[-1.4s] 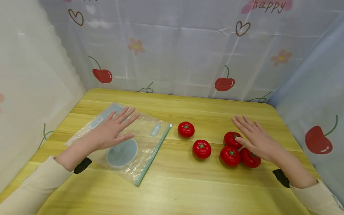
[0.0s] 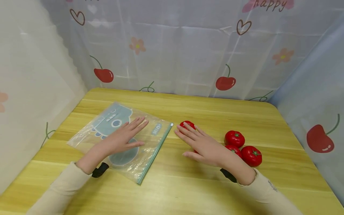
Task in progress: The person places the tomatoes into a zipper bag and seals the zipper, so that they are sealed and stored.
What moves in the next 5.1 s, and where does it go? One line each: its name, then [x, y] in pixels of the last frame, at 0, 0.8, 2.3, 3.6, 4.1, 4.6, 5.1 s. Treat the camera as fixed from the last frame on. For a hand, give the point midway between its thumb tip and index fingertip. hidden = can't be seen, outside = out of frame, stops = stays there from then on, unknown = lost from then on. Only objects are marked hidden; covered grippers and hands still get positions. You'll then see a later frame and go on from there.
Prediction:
left hand: [147, 133] [147, 148] [144, 146] [144, 145] [144, 145] [144, 139] [147, 135]
right hand: [181, 143] [162, 153] [159, 154] [153, 142] [152, 140] stops

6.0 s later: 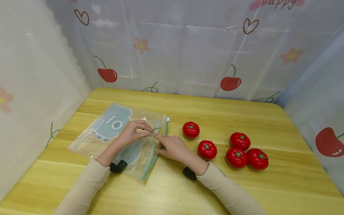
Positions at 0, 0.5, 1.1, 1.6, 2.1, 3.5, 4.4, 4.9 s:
left hand: [153, 133] [147, 125] stops
right hand: [155, 143] [160, 150] [163, 154] [174, 154] [211, 145] [270, 150] [261, 156] [258, 157]

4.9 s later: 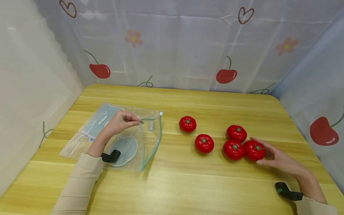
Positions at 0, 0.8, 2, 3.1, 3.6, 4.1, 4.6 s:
red tomato: [254, 150] [254, 151] [256, 146] [206, 144] [171, 141] [154, 138] [147, 138]
right hand: [255, 149] [255, 151] [258, 145] [207, 144] [173, 141] [155, 138] [147, 138]

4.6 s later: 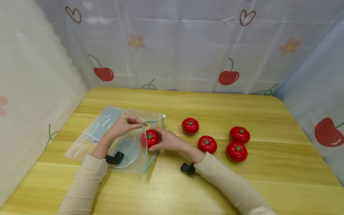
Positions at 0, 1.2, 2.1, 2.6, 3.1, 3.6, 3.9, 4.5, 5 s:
red tomato: [150, 139] [143, 141] stops
red tomato: [207, 145] [207, 145] [207, 145] [207, 145] [205, 145] [205, 146] [196, 142] [176, 137] [164, 141]
right hand: [150, 139] [154, 138] [200, 135] [209, 143] [206, 144] [206, 144] [198, 141] [178, 137] [166, 140]

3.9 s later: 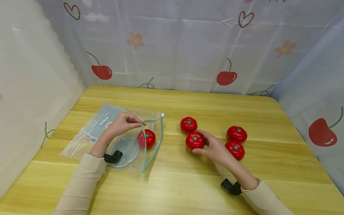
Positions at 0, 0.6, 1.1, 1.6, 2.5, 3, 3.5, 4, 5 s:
red tomato: [195, 141] [176, 136] [164, 139] [160, 141] [154, 139] [149, 140] [148, 141] [146, 143] [144, 142]
right hand: [196, 140] [177, 136] [165, 139] [161, 139] [153, 138] [149, 138] [148, 139] [147, 141] [148, 142]

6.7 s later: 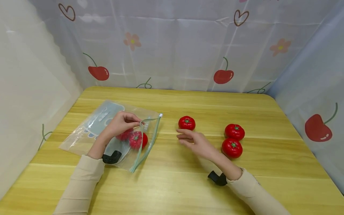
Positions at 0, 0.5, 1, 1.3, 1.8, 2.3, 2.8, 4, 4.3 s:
red tomato: [232, 148] [232, 148] [232, 148] [231, 148] [226, 148] [216, 145] [190, 140] [154, 142] [151, 143]
right hand: [179, 136] [216, 133] [237, 143] [235, 148] [227, 149] [217, 146] [191, 141] [155, 142] [151, 143]

